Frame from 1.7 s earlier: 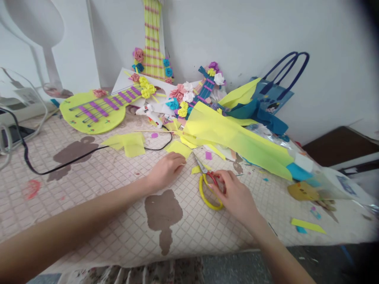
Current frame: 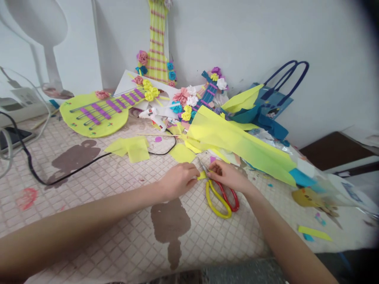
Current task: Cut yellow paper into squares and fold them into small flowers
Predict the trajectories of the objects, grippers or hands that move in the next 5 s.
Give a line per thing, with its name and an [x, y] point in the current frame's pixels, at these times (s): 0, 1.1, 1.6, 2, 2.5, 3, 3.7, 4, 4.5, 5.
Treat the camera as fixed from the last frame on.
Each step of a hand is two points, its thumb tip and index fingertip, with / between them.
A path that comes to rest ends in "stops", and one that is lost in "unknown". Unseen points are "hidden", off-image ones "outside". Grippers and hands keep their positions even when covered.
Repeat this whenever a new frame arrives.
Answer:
yellow paper square: [182, 154] [182, 154] [182, 154] [182, 154] [182, 154] [182, 154] [180, 154] [180, 155] [167, 169] [166, 175]
left hand: [196, 180]/[199, 180] [226, 196]/[228, 195] [199, 144]/[199, 145] [197, 139]/[200, 139] [177, 149]/[181, 147] [162, 168]/[167, 167] [162, 170]/[166, 170] [163, 171]/[166, 170] [165, 174]/[165, 175] [157, 178]/[163, 180]
right hand: [209, 174]/[211, 171] [218, 162]/[220, 161] [223, 154]/[223, 153] [218, 158]/[216, 157] [217, 146]/[213, 144] [206, 146]/[204, 148] [190, 166]/[184, 164] [190, 162]/[187, 164] [169, 184]/[167, 179] [175, 180]/[171, 181]

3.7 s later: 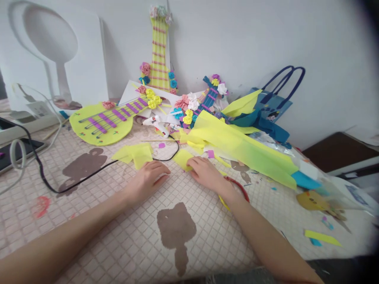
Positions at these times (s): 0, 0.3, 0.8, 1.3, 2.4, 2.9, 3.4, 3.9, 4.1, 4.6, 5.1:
yellow paper square: [184, 159] [184, 160] [172, 175] [171, 180] [167, 187] [168, 189] [166, 185] [166, 185] [168, 184] [166, 187] [165, 187]
left hand: [167, 176]/[170, 176] [168, 177]/[171, 176] [170, 180]/[170, 180] [162, 184]/[168, 186] [164, 192]/[166, 190] [168, 203]/[173, 191] [159, 199]/[173, 188] [160, 190]/[166, 193] [157, 189]/[165, 192] [160, 195]/[159, 199] [157, 193]/[158, 194]
right hand: [194, 171]/[188, 169] [194, 167]/[191, 169] [174, 190]/[173, 185] [180, 185]/[176, 186] [178, 190]/[175, 186] [178, 188]/[175, 190] [180, 188]/[176, 190] [177, 192]/[174, 195] [178, 192]/[175, 196] [177, 194]/[175, 197] [176, 195]/[172, 195]

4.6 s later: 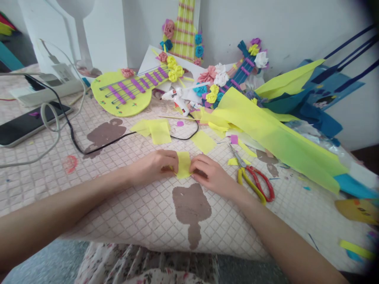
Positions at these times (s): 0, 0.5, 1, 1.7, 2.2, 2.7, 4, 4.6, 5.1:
left hand: [176, 172]/[175, 176] [173, 170]/[175, 171] [174, 168]/[174, 170] [176, 167]/[175, 169] [174, 169]/[172, 171] [174, 168]/[171, 169] [175, 167]/[173, 170] stops
right hand: [194, 174]/[192, 177] [193, 174]/[189, 174] [190, 172]/[189, 174] [188, 171]/[187, 172] [188, 172]/[188, 173] [186, 170]/[186, 171] stops

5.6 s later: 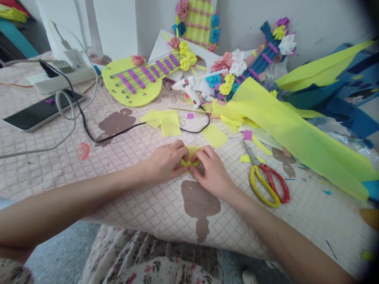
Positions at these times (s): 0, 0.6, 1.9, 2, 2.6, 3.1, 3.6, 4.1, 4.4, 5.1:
right hand: [194, 168]/[193, 164] [195, 165]/[194, 162] [197, 164]/[195, 165] [197, 164]/[195, 165] [197, 164]/[194, 162] [193, 167]/[193, 164] [196, 164]/[194, 164] [198, 171]/[197, 171] [198, 168]/[198, 169] [195, 164]/[196, 166]

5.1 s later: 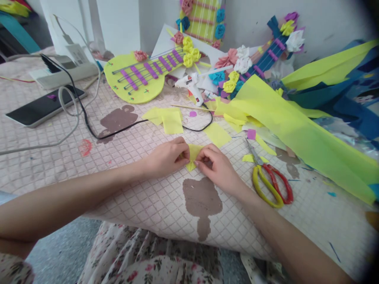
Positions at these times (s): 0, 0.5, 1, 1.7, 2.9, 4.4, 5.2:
left hand: [186, 160]/[186, 161] [186, 160]/[186, 160] [186, 160]/[186, 160] [186, 160]/[186, 160] [194, 160]/[187, 160] [192, 167]/[187, 160] [191, 163]/[187, 158]

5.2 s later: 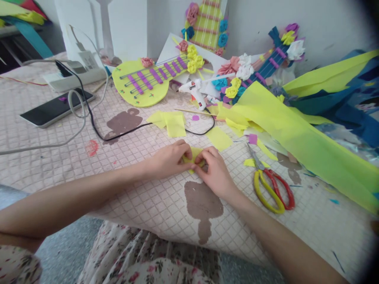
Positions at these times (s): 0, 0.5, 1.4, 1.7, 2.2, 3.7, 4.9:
yellow paper square: [194, 158] [196, 160] [198, 158] [197, 159] [196, 156] [201, 156] [199, 164]
left hand: [193, 166]/[190, 161] [189, 160]/[189, 160] [192, 170]/[190, 165] [191, 170]/[190, 165] [191, 150]/[190, 149] [197, 155]/[194, 161] [197, 161]/[195, 164]
right hand: [195, 164]/[197, 165] [194, 165]/[197, 165] [209, 156]/[207, 155] [203, 149]/[205, 144] [204, 149]/[208, 152] [205, 152]/[207, 149] [203, 156]/[204, 149]

